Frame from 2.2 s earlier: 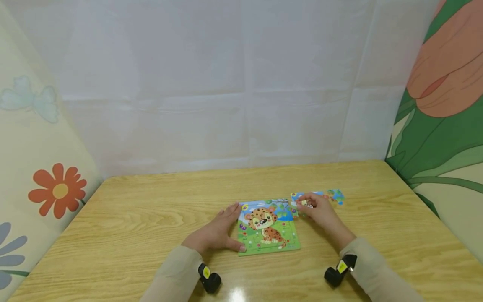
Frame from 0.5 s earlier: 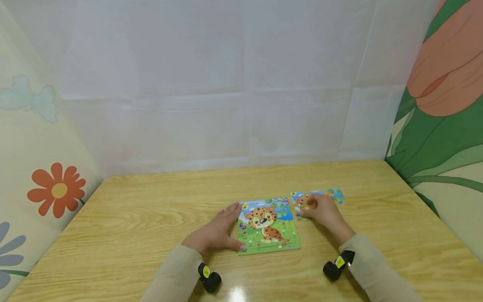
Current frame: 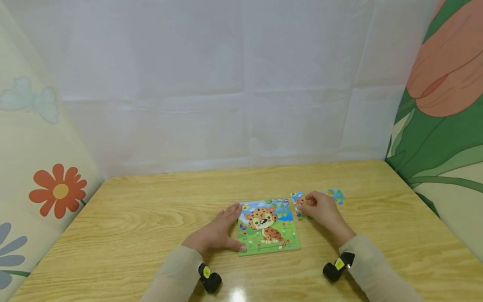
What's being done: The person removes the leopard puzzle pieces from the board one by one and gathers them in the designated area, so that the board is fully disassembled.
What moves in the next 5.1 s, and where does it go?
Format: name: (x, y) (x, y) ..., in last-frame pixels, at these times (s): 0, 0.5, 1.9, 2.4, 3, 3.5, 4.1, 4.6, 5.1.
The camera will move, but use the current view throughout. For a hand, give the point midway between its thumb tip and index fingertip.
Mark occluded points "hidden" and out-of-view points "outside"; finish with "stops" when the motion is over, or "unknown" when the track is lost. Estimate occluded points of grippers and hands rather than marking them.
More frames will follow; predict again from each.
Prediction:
puzzle piece with leopard nose: (267, 223) (267, 223) (267, 223) (265, 223) (265, 221) (265, 221) (269, 219) (268, 213) (281, 207)
right hand: (285, 202) (267, 206) (245, 220) (246, 221) (247, 220) (246, 220) (249, 211) (253, 203) (264, 196)

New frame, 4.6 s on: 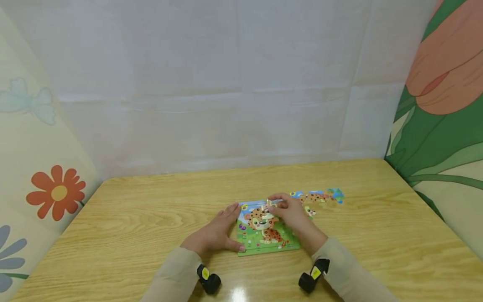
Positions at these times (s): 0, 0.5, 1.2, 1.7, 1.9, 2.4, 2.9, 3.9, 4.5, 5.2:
puzzle piece with leopard nose: (268, 212) (281, 207) (301, 204) (314, 205) (320, 207) (324, 212) stops
right hand: (252, 203) (264, 196) (283, 191) (299, 191) (303, 192) (308, 199) (306, 203) (303, 192) (261, 214) (261, 222)

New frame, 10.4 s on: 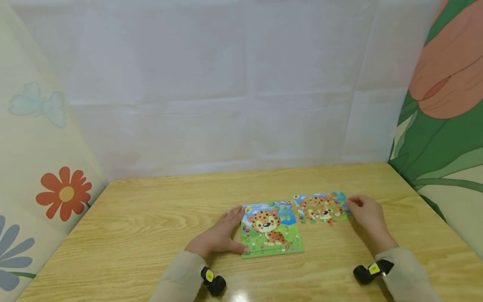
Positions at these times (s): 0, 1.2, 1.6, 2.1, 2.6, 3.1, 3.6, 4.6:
right hand: (330, 200) (294, 196) (279, 199) (254, 215) (239, 232) (237, 239) (238, 238) (238, 234)

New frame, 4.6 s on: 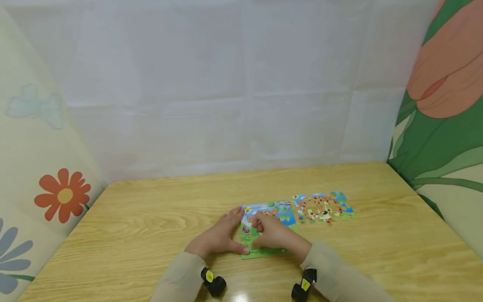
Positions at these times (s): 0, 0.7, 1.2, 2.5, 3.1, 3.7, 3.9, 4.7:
green grass corner puzzle piece: (254, 237) (270, 222) (288, 216) (311, 236) stops
right hand: (237, 234) (254, 209) (271, 205) (291, 222) (293, 225) (283, 216) (271, 220) (252, 234)

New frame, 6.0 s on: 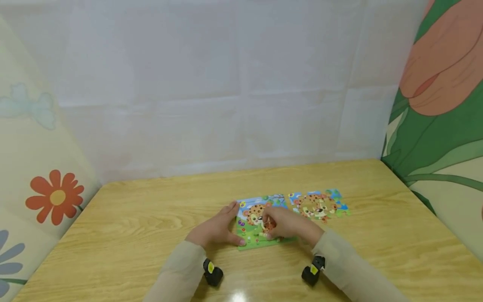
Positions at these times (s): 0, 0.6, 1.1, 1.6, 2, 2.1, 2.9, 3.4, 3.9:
puzzle piece with leopard paws: (269, 226) (277, 216) (300, 208) (313, 209) (325, 217) (327, 218) (329, 228) stops
right hand: (249, 229) (251, 210) (277, 204) (294, 205) (307, 209) (308, 211) (311, 222) (310, 223) (308, 212)

